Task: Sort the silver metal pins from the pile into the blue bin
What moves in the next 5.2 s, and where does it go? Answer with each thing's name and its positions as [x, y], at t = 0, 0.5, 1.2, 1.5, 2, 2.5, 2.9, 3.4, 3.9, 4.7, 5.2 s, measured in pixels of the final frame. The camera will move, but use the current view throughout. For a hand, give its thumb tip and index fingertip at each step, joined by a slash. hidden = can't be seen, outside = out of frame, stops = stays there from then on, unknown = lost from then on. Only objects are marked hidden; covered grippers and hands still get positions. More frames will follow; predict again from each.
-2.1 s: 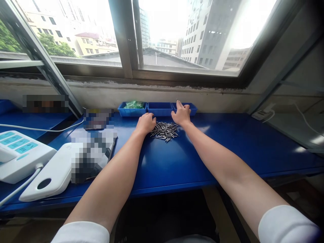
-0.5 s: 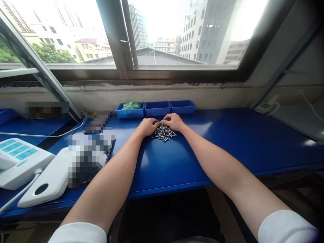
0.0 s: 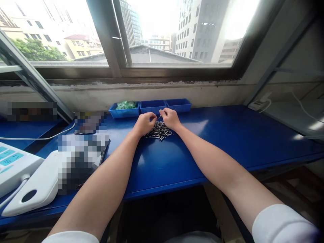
silver metal pin: [159, 116] [158, 114] [158, 116] [150, 110] [140, 105] [149, 100] hidden hidden hidden hidden hidden
left hand: [156, 119]/[158, 119] [156, 115]/[158, 115] [155, 118]/[158, 118] [148, 115]/[149, 110] [141, 107]/[141, 109] [149, 102]/[148, 102] [173, 97]/[166, 103] [143, 121]/[147, 119] [146, 122]/[148, 122] [152, 116]/[153, 117] [139, 121]/[141, 121]
right hand: [160, 111]/[162, 118] [161, 106]/[162, 117] [158, 110]/[162, 121] [162, 109]/[164, 121] [161, 112]/[165, 122] [160, 113]/[164, 122] [161, 115]/[162, 122] [160, 119]/[161, 121] [158, 119]/[159, 121] [156, 116]/[156, 115] [171, 111]/[172, 103]

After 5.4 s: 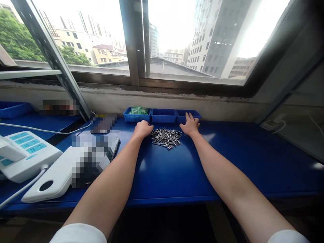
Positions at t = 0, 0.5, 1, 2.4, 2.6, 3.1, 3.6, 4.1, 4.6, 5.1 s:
silver metal pin: hidden hidden hidden [170, 115] [183, 110] hidden hidden hidden hidden hidden
left hand: [152, 128]/[150, 129] [154, 127]/[152, 129] [167, 123]/[167, 120] [165, 116]/[163, 120] [157, 118]/[154, 121] [168, 131]/[163, 125] [169, 132]/[166, 129] [170, 132]/[167, 131] [168, 124]/[168, 124] [168, 124]/[169, 124]
right hand: [181, 124]/[185, 113] [174, 124]/[176, 116] [165, 125]/[165, 126] [174, 120]/[172, 120] [177, 123]/[181, 114] [177, 126]/[182, 114] [168, 127]/[167, 131] [169, 124]/[168, 128] [172, 117]/[171, 124] [172, 118]/[173, 128]

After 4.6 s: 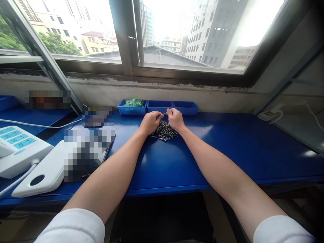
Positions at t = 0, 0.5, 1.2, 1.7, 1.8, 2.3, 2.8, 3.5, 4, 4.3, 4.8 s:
silver metal pin: [165, 114] [166, 115] [162, 115] [174, 104] [179, 102] hidden hidden hidden hidden hidden hidden
left hand: [164, 116]/[164, 116] [164, 116]/[165, 116] [159, 116]/[162, 118] [160, 117]/[157, 111] [159, 117]/[156, 112] [166, 124]/[162, 118] [166, 128]/[165, 121] [163, 117]/[164, 117] [161, 117]/[163, 117] [162, 118]/[163, 117] [156, 119]/[155, 116]
right hand: [168, 109]/[167, 116] [168, 109]/[169, 120] [166, 110]/[164, 115] [173, 109]/[174, 105] [174, 111]/[178, 103] [165, 117]/[168, 113] [163, 120]/[163, 123] [163, 116]/[163, 115] [163, 118]/[163, 117] [166, 115]/[164, 116] [176, 113]/[178, 105]

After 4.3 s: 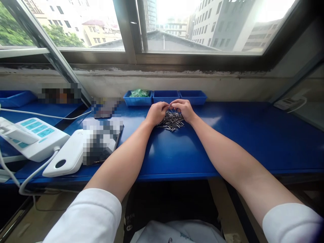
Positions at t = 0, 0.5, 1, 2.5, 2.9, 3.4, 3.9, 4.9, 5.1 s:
left hand: [168, 107]/[170, 106] [162, 109]/[161, 106] [160, 110]/[159, 108] [164, 109]/[160, 111] [164, 109]/[161, 112] [165, 109]/[162, 112] [162, 111]/[162, 112] [161, 110]/[163, 110] [165, 108]/[166, 106]
right hand: [173, 105]/[170, 105] [183, 102]/[185, 94] [178, 106]/[180, 96] [184, 101]/[184, 94] [184, 105]/[183, 96] [173, 105]/[171, 95] [174, 107]/[177, 107] [176, 106]/[173, 105] [174, 103]/[173, 104]

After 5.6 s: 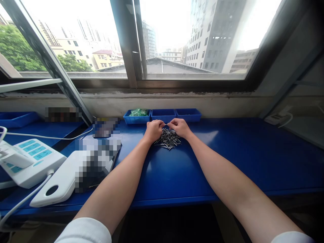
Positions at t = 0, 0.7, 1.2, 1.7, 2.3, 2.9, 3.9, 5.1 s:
silver metal pin: [166, 125] [166, 123] [168, 121] [172, 113] hidden hidden hidden hidden
left hand: [164, 124]/[165, 126] [164, 123]/[164, 125] [154, 122]/[155, 120] [157, 127]/[158, 128] stops
right hand: [167, 123]/[170, 126] [171, 122]/[168, 122] [173, 120]/[171, 120] [175, 120]/[173, 114] [180, 116]/[180, 110] [186, 117]/[186, 111] [175, 116]/[174, 111] [184, 109]/[184, 110]

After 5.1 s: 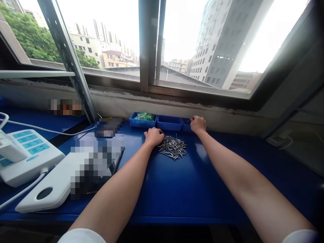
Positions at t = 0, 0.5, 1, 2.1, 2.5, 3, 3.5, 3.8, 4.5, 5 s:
silver metal pin: hidden hidden [176, 135] [177, 124] hidden hidden hidden hidden hidden hidden
left hand: [162, 134]/[163, 136] [163, 135]/[164, 137] [163, 132]/[163, 134] [167, 129]/[167, 125] [162, 134]/[162, 134] [172, 132]/[171, 127] [169, 132]/[171, 131] [169, 130]/[168, 128] [164, 132]/[165, 131] [169, 130]/[170, 131]
right hand: [191, 119]/[191, 120] [177, 133]/[177, 135] [177, 135]/[176, 136] [180, 131]/[178, 125] [189, 131]/[189, 122] [177, 135]/[173, 128] [175, 137]/[171, 129] [179, 135]/[175, 126] [185, 132]/[185, 122] [175, 138]/[170, 128]

